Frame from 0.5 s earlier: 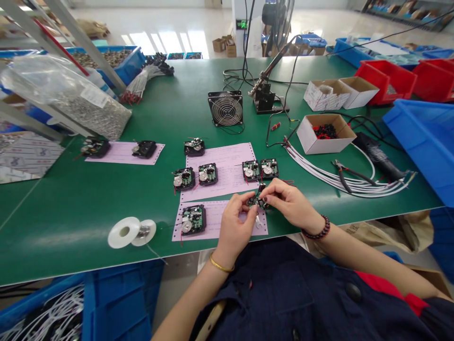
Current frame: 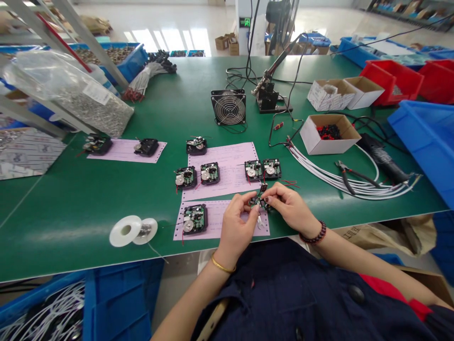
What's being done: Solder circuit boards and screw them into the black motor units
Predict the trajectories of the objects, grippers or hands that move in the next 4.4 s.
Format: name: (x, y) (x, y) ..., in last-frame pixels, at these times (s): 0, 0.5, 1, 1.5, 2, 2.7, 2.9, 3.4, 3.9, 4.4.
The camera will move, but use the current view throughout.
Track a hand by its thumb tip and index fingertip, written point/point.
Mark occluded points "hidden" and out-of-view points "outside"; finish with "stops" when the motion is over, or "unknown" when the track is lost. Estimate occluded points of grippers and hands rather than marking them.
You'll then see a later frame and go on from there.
small green circuit board: (260, 201) (255, 196) stops
left hand: (256, 207)/(257, 195) (252, 204)/(251, 191) (250, 203)/(248, 189) (250, 202)/(248, 189) (251, 202)/(248, 189) (251, 203)/(250, 191) (251, 203)/(251, 191) (250, 204)/(249, 192) stops
right hand: (266, 198)/(261, 199) (279, 192)/(276, 187) (296, 195)/(295, 194) (297, 190)/(293, 189) (290, 194)/(290, 196) (263, 198)/(259, 202) (260, 198)/(258, 202) (264, 197)/(263, 192) (270, 201)/(271, 202) (268, 199)/(265, 199)

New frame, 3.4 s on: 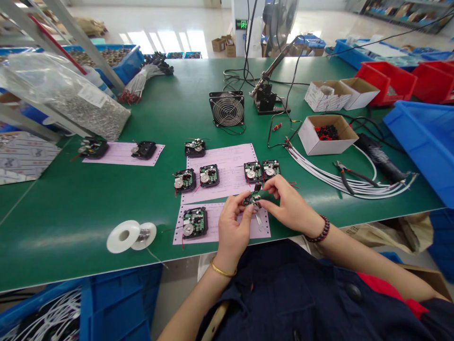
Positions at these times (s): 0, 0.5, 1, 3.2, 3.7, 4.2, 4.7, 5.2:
small green circuit board: (254, 200) (253, 198) (253, 199) hidden hidden hidden (273, 215) (260, 217)
black motor unit: (144, 150) (144, 150) (144, 150) (138, 154) (143, 170) (149, 191) (236, 221) (249, 225)
left hand: (251, 206)/(250, 194) (250, 204)/(248, 192) (250, 204)/(248, 191) (132, 161)/(151, 146) (152, 185)/(155, 152) (146, 179)/(155, 204) (242, 235)/(209, 194) (254, 242)/(227, 199)
right hand: (264, 199)/(264, 194) (271, 203)/(271, 203) (269, 201)/(266, 201) unknown

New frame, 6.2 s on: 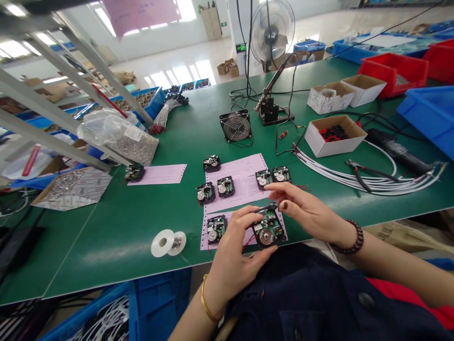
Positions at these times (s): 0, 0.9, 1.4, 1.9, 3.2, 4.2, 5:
small green circuit board: (268, 225) (170, 174) (173, 169) stops
black motor unit: (268, 230) (171, 176) (173, 172) stops
small green circuit board: (211, 162) (211, 162) (211, 162) (211, 162) (211, 162) (256, 210) (282, 210)
left hand: (272, 245)/(262, 218) (174, 172)/(173, 165) (173, 175)/(165, 155) (274, 244)/(284, 235) (192, 169)/(207, 160) (266, 211)/(259, 207) (279, 215)/(278, 198)
right hand: (276, 209)/(264, 196) (301, 207)/(293, 196) (322, 199)/(317, 194) (297, 199)/(300, 197) (312, 202)/(306, 203) (311, 200)/(304, 204) (295, 206)/(294, 209)

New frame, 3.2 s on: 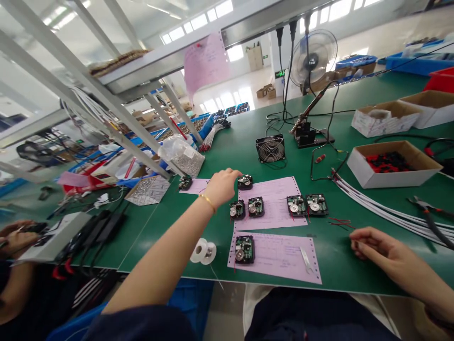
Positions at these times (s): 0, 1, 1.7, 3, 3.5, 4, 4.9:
small green circuit board: (245, 181) (287, 238) (316, 243) hidden (301, 237) (297, 228) (305, 228)
left hand: (229, 186)/(242, 179) (297, 242)/(290, 235) (313, 249)/(312, 228) unknown
right hand: (355, 243)/(348, 241) (354, 240)/(346, 241) (333, 243)/(331, 247) unknown

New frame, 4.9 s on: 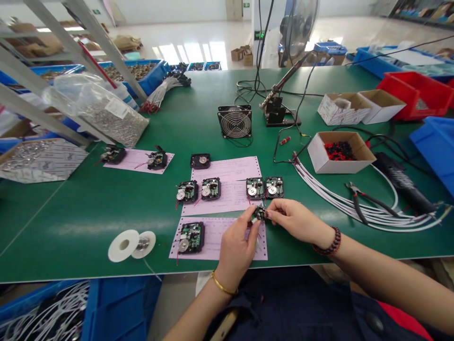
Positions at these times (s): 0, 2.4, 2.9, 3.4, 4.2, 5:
left hand: (257, 224)/(256, 207) (249, 216)/(245, 205) (253, 215)/(250, 201) (256, 217)/(255, 202) (258, 222)/(257, 206) (252, 216)/(249, 202)
right hand: (266, 214)/(270, 221) (356, 95)/(362, 90) (292, 217)/(285, 217) (279, 220)/(275, 222) (266, 217)/(261, 217) (283, 216)/(287, 208)

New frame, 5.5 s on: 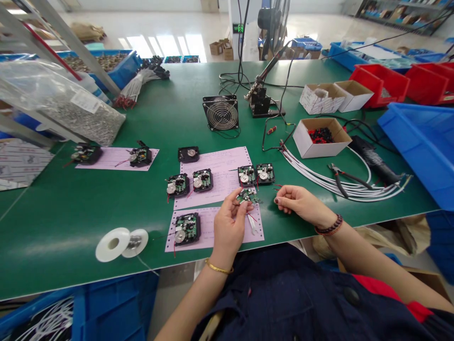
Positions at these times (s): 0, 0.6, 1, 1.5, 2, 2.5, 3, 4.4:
small green circuit board: (248, 196) (248, 196) (248, 197) (248, 196) (249, 197) (248, 198) (245, 217) (188, 160)
left hand: (246, 202)/(242, 189) (247, 202)/(243, 190) (247, 202)/(244, 190) (247, 203)/(244, 190) (247, 204)/(244, 191) (248, 205)/(245, 191) (244, 219)/(247, 202) (189, 175)/(186, 138)
right hand: (271, 202)/(278, 202) (272, 205)/(276, 207) (269, 205)/(274, 205) (272, 208)/(267, 208) (256, 201)/(258, 203) (252, 201)/(255, 204) (251, 213)/(245, 210) (191, 156)/(188, 155)

